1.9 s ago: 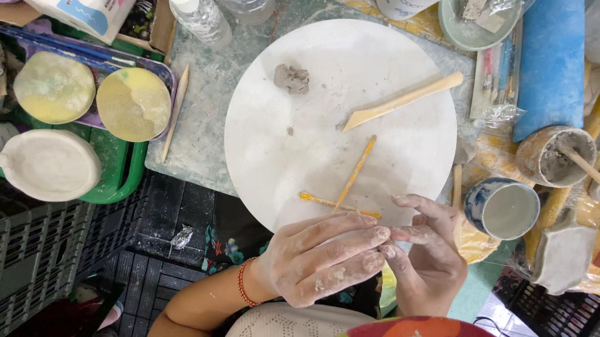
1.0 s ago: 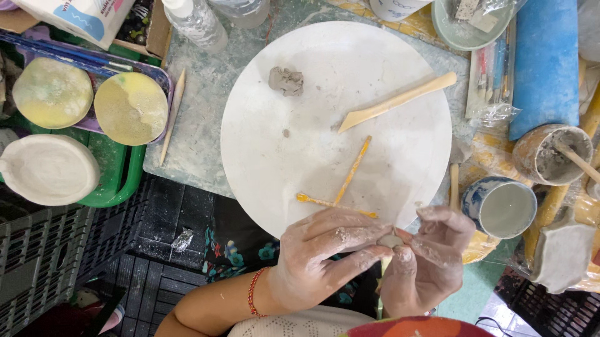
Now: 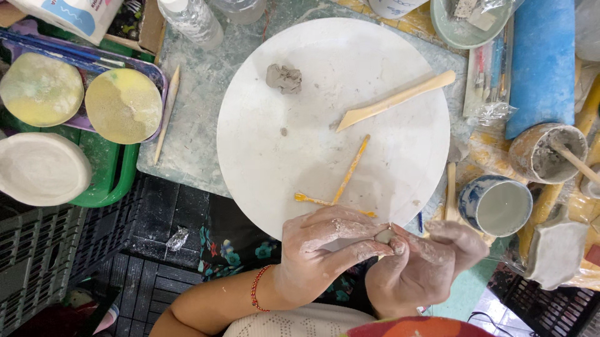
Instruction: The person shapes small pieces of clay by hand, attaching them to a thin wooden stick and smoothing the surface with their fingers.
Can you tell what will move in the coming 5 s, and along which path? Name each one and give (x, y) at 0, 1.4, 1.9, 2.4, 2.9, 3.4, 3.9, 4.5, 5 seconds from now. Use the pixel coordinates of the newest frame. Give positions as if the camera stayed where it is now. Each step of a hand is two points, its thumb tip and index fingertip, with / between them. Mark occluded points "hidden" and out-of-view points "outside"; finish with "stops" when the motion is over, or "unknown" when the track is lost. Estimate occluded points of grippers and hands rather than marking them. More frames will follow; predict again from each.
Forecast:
small grey clay piece: (385, 236) (386, 248) (390, 246) (390, 242) (391, 250) (393, 257) (393, 263) (386, 260) (388, 262)
left hand: (378, 250)/(371, 229) (370, 249)/(380, 241) (374, 250)/(383, 244) (373, 245)/(376, 236) (368, 238)/(383, 208) (374, 257)/(387, 244) (375, 263)/(387, 251) stops
right hand: (401, 233)/(400, 230) (401, 260)/(417, 246) (393, 263)/(406, 250) (502, 275)/(514, 233) (532, 231)/(513, 213) (382, 270)/(404, 269) (389, 273)/(416, 247) (380, 267)/(405, 264) (381, 269)/(399, 266)

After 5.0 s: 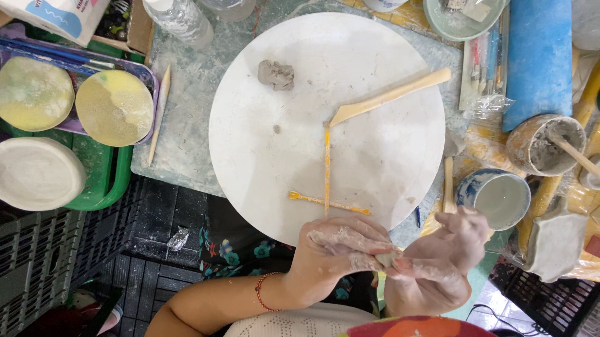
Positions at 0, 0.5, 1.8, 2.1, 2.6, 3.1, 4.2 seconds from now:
small grey clay piece: (387, 259) (391, 266) (393, 256) (389, 264) (391, 276) stops
left hand: (373, 262)/(384, 248) (371, 268)/(383, 251) (378, 253)/(391, 244) (375, 257)/(384, 253) (376, 269)/(386, 262) (375, 267)/(384, 261) (376, 268)/(383, 254)
right hand: (380, 266)/(398, 263) (396, 261)/(408, 250) (410, 276)/(421, 241) (399, 271)/(403, 249) (399, 276)/(408, 262) (385, 278)/(404, 261) (393, 277)/(408, 266)

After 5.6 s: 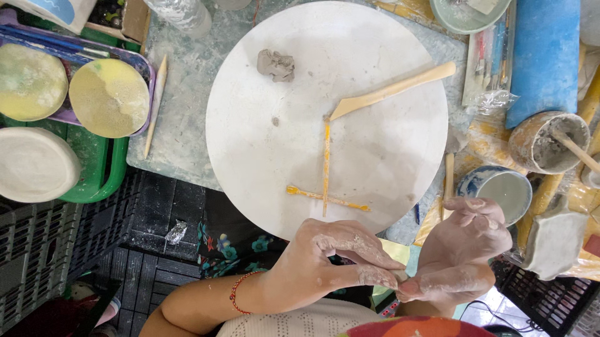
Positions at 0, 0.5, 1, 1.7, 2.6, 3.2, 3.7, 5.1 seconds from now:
small grey clay piece: (398, 276) (395, 273) (391, 259) (388, 246) (390, 257) (384, 252) (360, 235) hidden
left hand: (379, 279)/(394, 264) (383, 283)/(386, 265) (370, 266)/(375, 236) (376, 252)/(383, 228) (385, 266)/(395, 249) (379, 253)/(384, 243) (351, 250)/(363, 220) (285, 218)/(286, 198)
right hand: (389, 296)/(414, 290) (392, 282)/(409, 271) (386, 280)/(406, 258) (390, 290)/(401, 239) (389, 268)/(409, 255) (367, 276)/(394, 248) (345, 238)/(381, 233) (329, 226)/(349, 214)

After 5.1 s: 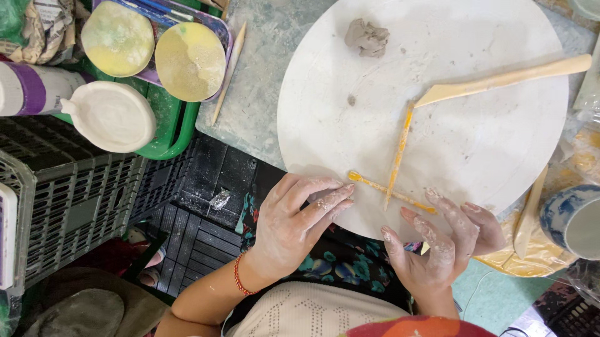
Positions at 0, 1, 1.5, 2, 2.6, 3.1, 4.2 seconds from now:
small grey clay piece: hidden (353, 216) (346, 202) (346, 201) hidden hidden (365, 235)
left hand: (343, 209)/(350, 189) (347, 229)/(348, 209) (339, 210)/(331, 201) (332, 210)/(336, 190) (338, 211)/(340, 196) (343, 213)/(344, 196) (353, 246)/(364, 213)
right hand: (384, 226)/(411, 218) (348, 223)/(372, 213) (351, 208)/(361, 194) (349, 208)/(356, 193) (350, 208)/(362, 196) (353, 208)/(365, 196) (356, 245)/(374, 228)

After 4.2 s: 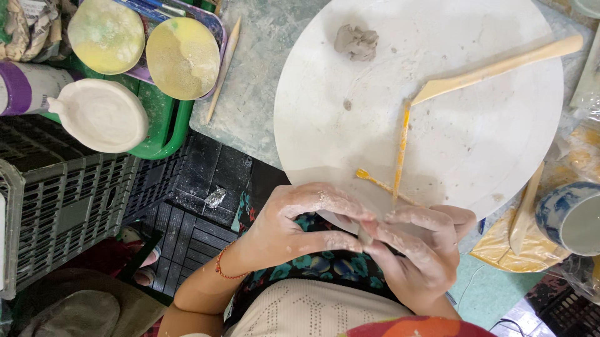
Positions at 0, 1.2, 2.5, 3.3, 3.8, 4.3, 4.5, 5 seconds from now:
small grey clay piece: (366, 234) (408, 258) (408, 255) (419, 259) (424, 258) (420, 261) (425, 272) (422, 267)
left hand: (354, 245)/(364, 212) (390, 267)/(397, 256) (391, 250)/(401, 246) (401, 268)/(410, 257) (406, 267)/(409, 254) (405, 267)/(417, 255) (404, 279)/(423, 265) (403, 273)/(422, 265)
right hand: (356, 243)/(375, 227) (406, 281)/(427, 265) (391, 259)/(426, 253) (417, 278)/(433, 264) (426, 273)/(427, 249) (425, 274)/(431, 258) (420, 299)/(430, 269) (420, 297)/(438, 277)

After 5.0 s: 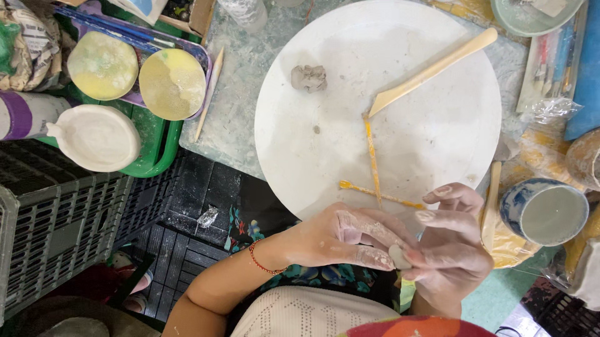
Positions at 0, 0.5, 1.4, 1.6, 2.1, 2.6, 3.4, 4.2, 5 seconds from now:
small grey clay piece: (399, 256) (396, 260) (388, 244) (382, 235) (375, 237) (371, 266) (387, 271) (381, 287) (377, 296)
left hand: (383, 264)/(401, 256) (379, 261)/(394, 260) (365, 242)/(385, 239) (376, 253)/(374, 222) (365, 249)/(368, 224) (363, 273)/(372, 217) (377, 278)/(376, 250) (368, 277)/(382, 274) (370, 280)/(376, 280)
right hand: (397, 283)/(412, 262) (410, 296)/(412, 261) (367, 247)/(397, 229) (363, 232)/(396, 230) (376, 266)/(398, 228) (369, 282)/(365, 254) (401, 270)/(379, 251) (400, 288)/(380, 261) (394, 291)/(372, 263)

